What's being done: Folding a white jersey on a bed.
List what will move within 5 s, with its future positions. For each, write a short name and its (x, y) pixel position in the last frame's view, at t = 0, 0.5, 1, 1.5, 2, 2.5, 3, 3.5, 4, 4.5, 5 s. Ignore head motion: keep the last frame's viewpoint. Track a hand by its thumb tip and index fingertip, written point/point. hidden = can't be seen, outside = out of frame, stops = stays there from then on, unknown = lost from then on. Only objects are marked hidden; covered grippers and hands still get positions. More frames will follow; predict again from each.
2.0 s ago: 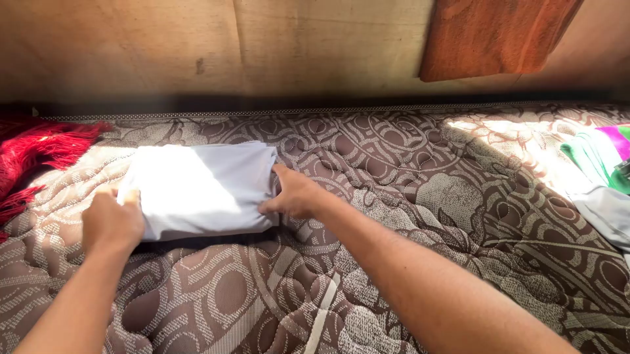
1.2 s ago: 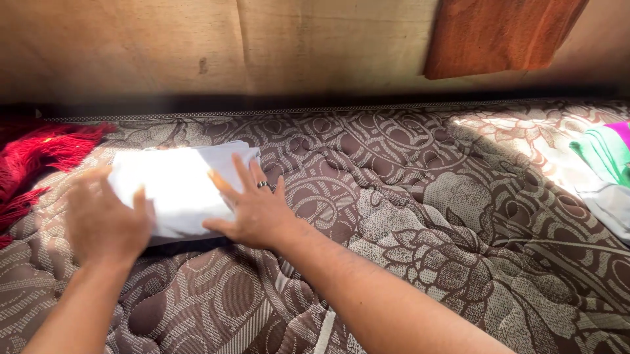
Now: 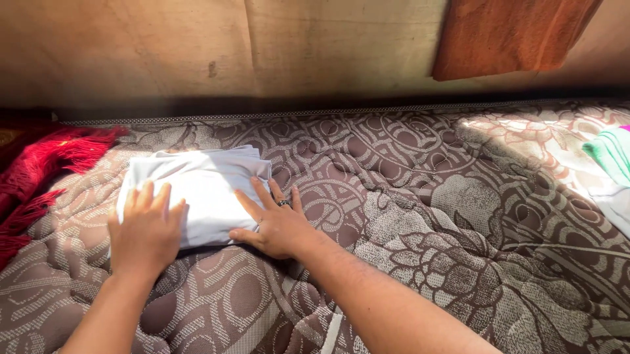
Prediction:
white jersey with black trim: (616, 208) (616, 208) (616, 208) (616, 208) (616, 208) (616, 208) (616, 208) (616, 208) (616, 208) outside outside
left hand: (184, 205)/(165, 184) (149, 225)/(99, 216) (158, 230)/(111, 221) (156, 227)/(104, 218) (328, 203)/(305, 173) (497, 172)/(467, 137) (625, 168)/(590, 123) outside outside outside outside
right hand: (231, 237)/(239, 190) (239, 233)/(268, 187) (235, 191)/(256, 155) (247, 238)/(246, 192) (416, 214)/(408, 192) outside outside outside outside outside outside

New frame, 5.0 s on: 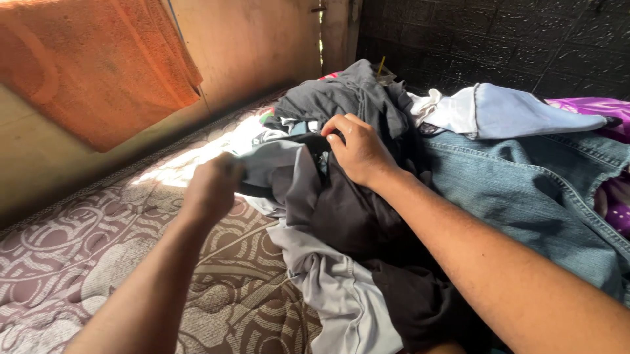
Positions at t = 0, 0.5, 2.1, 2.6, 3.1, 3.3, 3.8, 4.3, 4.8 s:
white jersey with black trim: (315, 256) (277, 249) (33, 307) outside outside outside outside outside (27, 290)
black garment: (366, 226) (136, 330) stops
left hand: (241, 165)/(239, 171) (117, 161)/(120, 164) unknown
right hand: (329, 135)/(327, 133) (272, 170)/(265, 162) (111, 185)/(109, 188) (19, 71)/outside outside outside outside (10, 208)/(22, 210) outside

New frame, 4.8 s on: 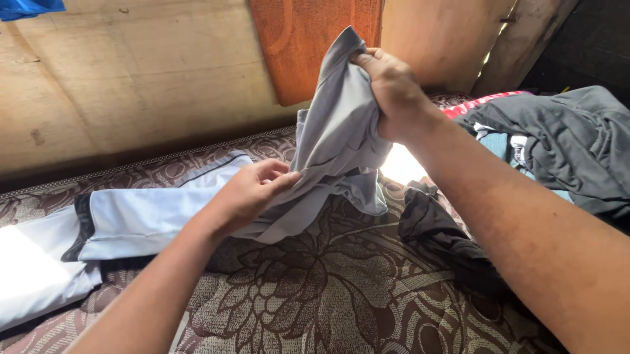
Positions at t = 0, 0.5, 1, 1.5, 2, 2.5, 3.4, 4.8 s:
white jersey with black trim: (300, 187) (284, 180) (282, 176) (284, 176) (281, 180) (281, 181) (282, 179) (284, 166)
left hand: (297, 179)/(292, 177) (276, 128)/(283, 118) (253, 125)/(252, 89) (240, 123)/(240, 124) (234, 133)/(227, 133) (234, 131)/(223, 134) (247, 148)/(229, 151) (106, 187)/(117, 177)
right hand: (357, 49)/(345, 55) (350, 85)/(353, 67) (350, 141)/(340, 117) (348, 111)/(349, 92) (363, 128)/(353, 100) (373, 118)/(363, 119) (390, 86)/(383, 81) (443, 35)/(439, 34)

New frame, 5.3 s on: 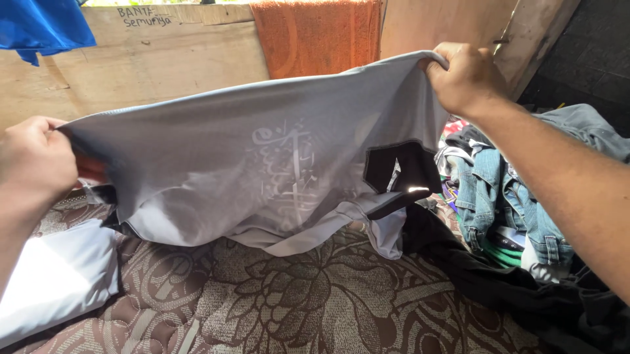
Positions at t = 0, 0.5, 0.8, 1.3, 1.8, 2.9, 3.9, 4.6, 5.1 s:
white jersey with black trim: (276, 167) (279, 174) (278, 188) (261, 138) (274, 146) (290, 244) (288, 245) (282, 233) (291, 236)
left hand: (58, 132)/(78, 134) (96, 135)/(107, 135) (109, 135)/(119, 137) (75, 57)/(86, 50) (81, 114)/(88, 110) (135, 312)/(146, 300) (142, 324)/(142, 314) (111, 249)/(120, 252) (170, 276)/(147, 260)
right hand: (419, 59)/(427, 64) (428, 85)/(438, 92) (403, 86)/(388, 106) outside/(377, 3) (433, 60)/(414, 62) (450, 268)/(431, 250) (458, 210)/(449, 217) (432, 193)/(426, 194) (422, 202)/(420, 208)

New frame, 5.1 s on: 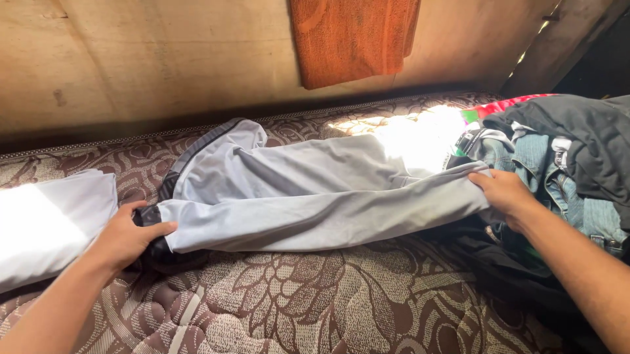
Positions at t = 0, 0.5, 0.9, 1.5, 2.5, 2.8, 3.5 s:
white jersey with black trim: (310, 197) (299, 177) (308, 194) (306, 208) (263, 254) (269, 251) (267, 236)
left hand: (171, 226)/(145, 205) (76, 165)/(67, 147) (127, 163)/(104, 152) (174, 228)/(139, 226) (56, 259)/(26, 273) (102, 196)/(87, 191) (257, 176)/(269, 158)
right hand: (472, 176)/(466, 183) (487, 149)/(476, 146) (484, 175)/(488, 181) (459, 199)/(463, 203) (417, 212)/(426, 216) (444, 212)/(445, 198) (446, 247)/(452, 212)

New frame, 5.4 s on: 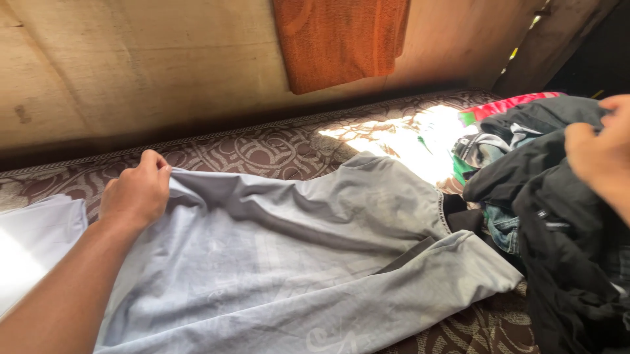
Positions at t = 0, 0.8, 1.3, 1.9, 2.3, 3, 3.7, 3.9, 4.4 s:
white jersey with black trim: (281, 264) (279, 254) (279, 253) (280, 255) (282, 257) (282, 249) (284, 241) stops
black garment: (571, 221) (505, 170) stops
left hand: (169, 167)/(160, 169) (153, 154)/(146, 158) (145, 155)/(137, 158) (146, 160)/(139, 165) (147, 163)/(139, 166) (146, 164)/(139, 168) (168, 165)/(155, 162) (172, 177)/(163, 172) (170, 174)/(162, 170)
right hand: (567, 150)/(574, 128) (377, 191)/(372, 175) (396, 182)/(377, 162) (385, 179)/(390, 182) (376, 181)/(376, 170) (374, 143)/(377, 135) (396, 113)/(406, 113) (401, 120)/(412, 120) (409, 125)/(410, 134)

